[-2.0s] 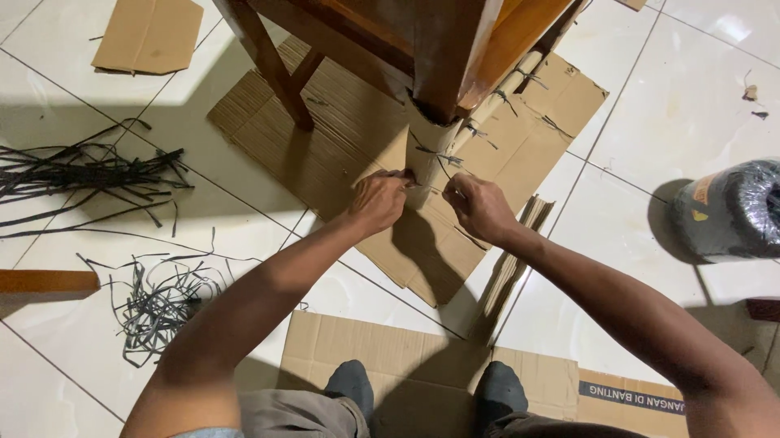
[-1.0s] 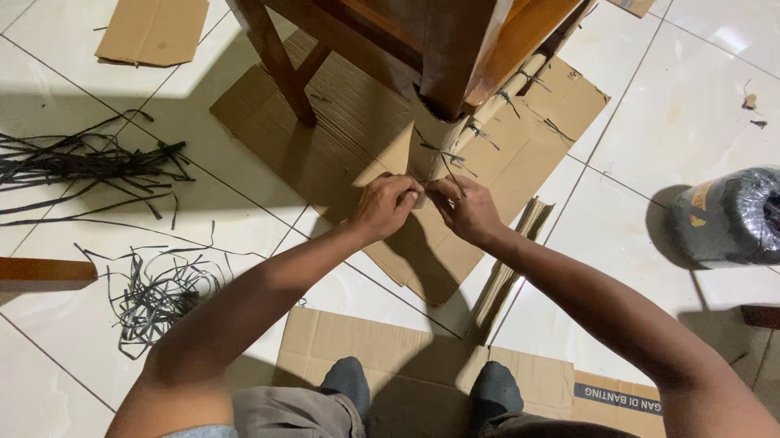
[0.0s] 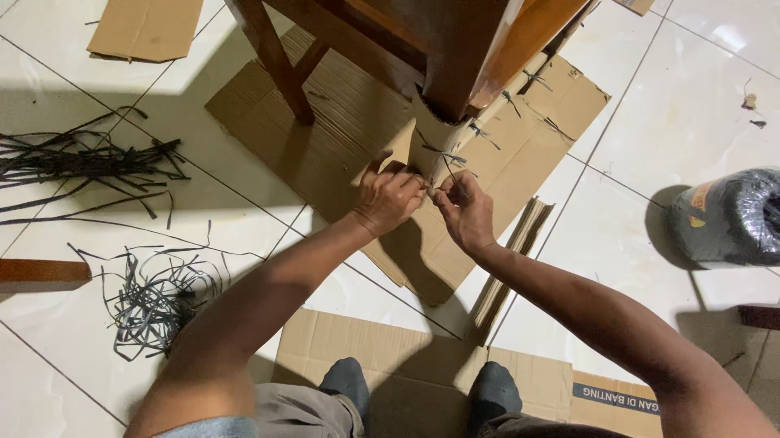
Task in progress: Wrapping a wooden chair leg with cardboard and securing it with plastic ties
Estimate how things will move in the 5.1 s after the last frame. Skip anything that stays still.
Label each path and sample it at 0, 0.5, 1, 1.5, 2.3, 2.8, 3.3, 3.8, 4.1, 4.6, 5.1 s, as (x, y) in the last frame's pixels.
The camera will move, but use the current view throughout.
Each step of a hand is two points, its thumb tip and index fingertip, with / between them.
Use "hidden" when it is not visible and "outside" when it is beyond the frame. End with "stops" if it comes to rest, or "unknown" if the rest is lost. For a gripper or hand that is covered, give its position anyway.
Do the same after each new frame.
left hand: (419, 186)/(416, 184) (423, 186)/(420, 186) (420, 194)/(415, 183) (422, 193)/(417, 190) (415, 184)/(403, 193) (413, 185)/(398, 191) (408, 188)/(392, 194) (407, 186)/(392, 197) (427, 194)/(398, 171) stops
right hand: (433, 193)/(440, 191) (430, 193)/(430, 188) (429, 196)/(429, 194) (425, 197)/(426, 194) (443, 203)/(445, 200) (449, 212)/(449, 211) (454, 219)/(453, 218) (459, 223)/(459, 221) (458, 225)/(457, 222) (451, 235)/(450, 230) (447, 238)/(448, 235)

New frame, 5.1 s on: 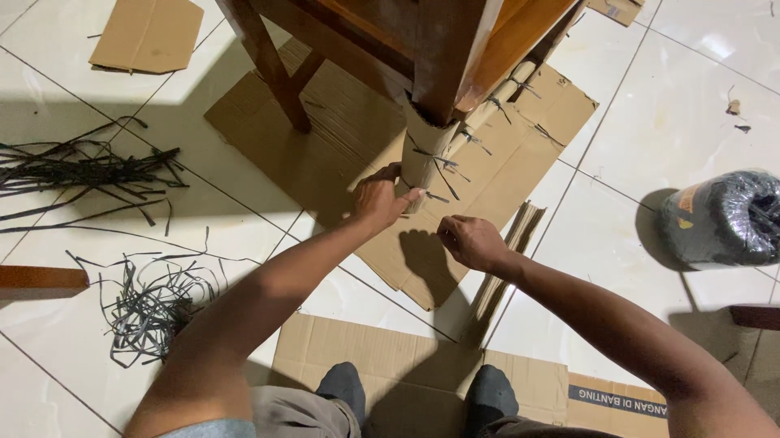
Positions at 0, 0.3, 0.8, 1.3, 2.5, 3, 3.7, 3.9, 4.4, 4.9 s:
thin black plastic tie: hidden hidden hidden hidden (211, 296) (268, 275) (299, 293) (250, 314) stops
left hand: (418, 193)/(400, 174) (411, 199)/(395, 175) (373, 221)/(375, 212) (281, 222)/(273, 226) (276, 286)/(285, 280) (317, 257)/(319, 256) (368, 238)/(369, 236) (314, 229)/(326, 221) (272, 285)/(277, 269) (265, 269)/(264, 262)
right hand: (445, 238)/(446, 235) (443, 239)/(445, 238) (439, 248)/(438, 248) (428, 264)/(427, 263) (418, 261)/(416, 259) (412, 259)/(410, 255) (391, 255)/(385, 246) (387, 264)/(382, 260) (378, 268)/(373, 264) (391, 263)/(389, 260)

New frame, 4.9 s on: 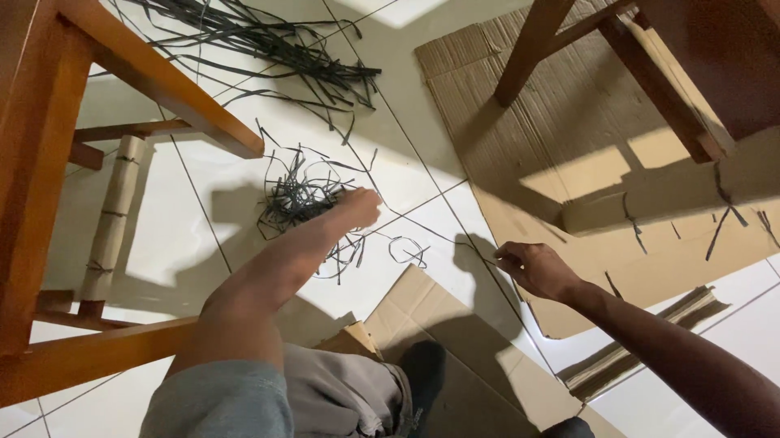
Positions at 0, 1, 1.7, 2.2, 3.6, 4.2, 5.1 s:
gray-black plastic tie: hidden (349, 206) (436, 207) (512, 206) (570, 245) (562, 245) (547, 236)
left hand: (377, 212)/(378, 206) (378, 220)/(368, 210) (490, 195)/(493, 183) (506, 160)/(497, 150) (570, 241)/(573, 234) (541, 225)/(539, 214) (532, 219)/(525, 212)
right hand: (504, 265)/(501, 261) (503, 261)/(502, 258) (495, 227)/(492, 216) (524, 241)/(514, 246) (577, 261)/(572, 252) (585, 260)/(586, 275) (588, 213)/(583, 233)

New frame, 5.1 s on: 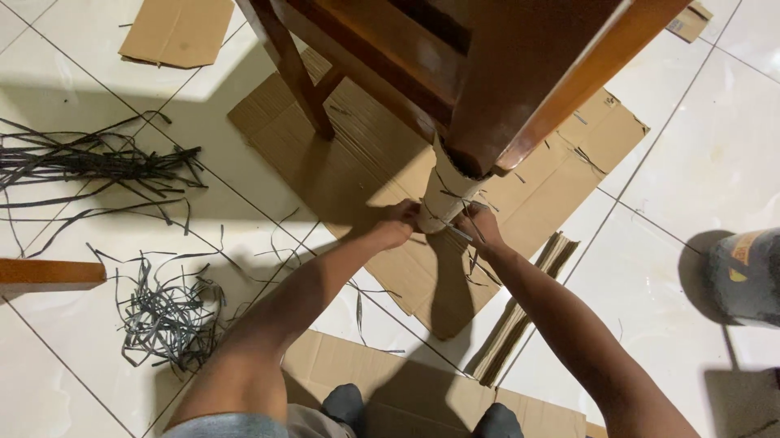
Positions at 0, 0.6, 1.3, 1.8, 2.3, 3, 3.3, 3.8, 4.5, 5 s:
gray-black plastic tie: (436, 231) (434, 231) (431, 236) (430, 247) (435, 241) (437, 229) (434, 233) (442, 233) (440, 222) (443, 222)
left hand: (423, 216)/(417, 210) (421, 208)/(418, 208) (416, 232)/(419, 230) (429, 240)/(433, 235) (430, 243)/(432, 238) (422, 239)/(429, 234) (427, 235)/(430, 229) stops
right hand: (450, 206)/(457, 222) (456, 211)/(457, 209) (451, 247)/(447, 242) (437, 265)/(431, 261) (442, 250)/(441, 250) (439, 236)/(440, 233) (441, 249)/(440, 241) (449, 244)/(443, 232) (444, 236)/(443, 229) (446, 230)/(448, 235)

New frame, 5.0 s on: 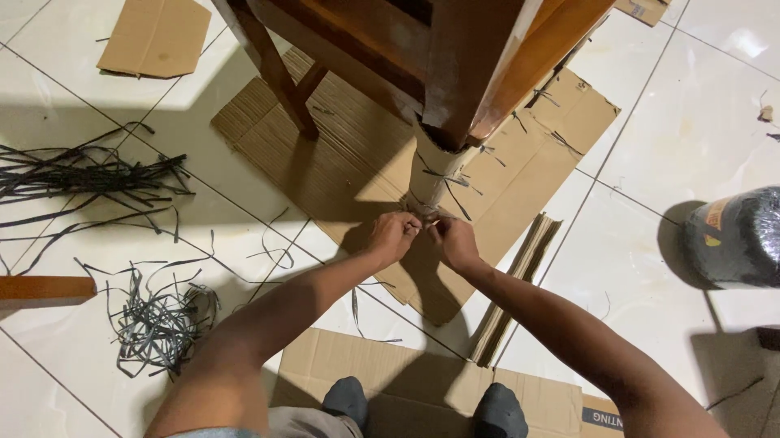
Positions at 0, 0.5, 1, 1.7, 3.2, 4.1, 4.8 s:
left hand: (414, 232)/(419, 229) (414, 227)/(418, 218) (422, 237)/(415, 223) (400, 220)/(402, 220) (419, 227)/(422, 225) (421, 224)/(426, 218) (428, 224)/(417, 220)
right hand: (430, 229)/(432, 233) (433, 235)/(425, 225) (432, 237)/(427, 227) (451, 218)/(452, 215) (435, 228)/(434, 217) (434, 225)/(435, 220) (439, 226)/(443, 219)

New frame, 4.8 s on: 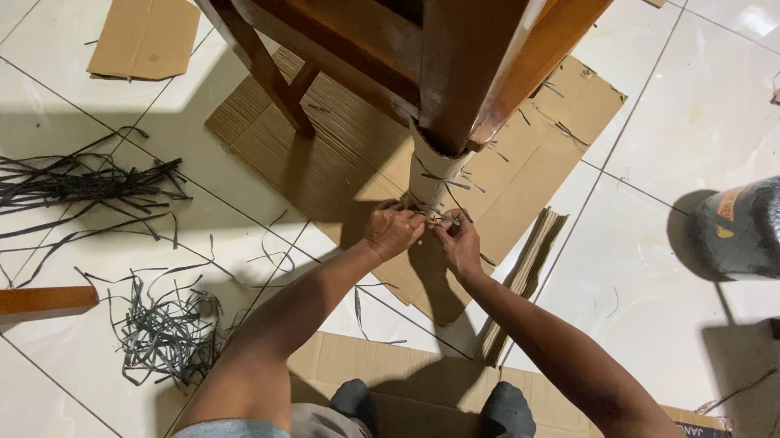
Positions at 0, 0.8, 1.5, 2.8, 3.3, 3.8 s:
left hand: (425, 225)/(413, 222) (422, 224)/(418, 220) (419, 222)/(420, 216) (413, 221)/(406, 224) (410, 218)/(398, 225) (409, 214)/(398, 218)
right hand: (435, 228)/(440, 221) (430, 226)/(429, 219) (427, 230)/(428, 226) (434, 228)/(434, 223) (438, 226)/(443, 225) (447, 234)/(451, 234)

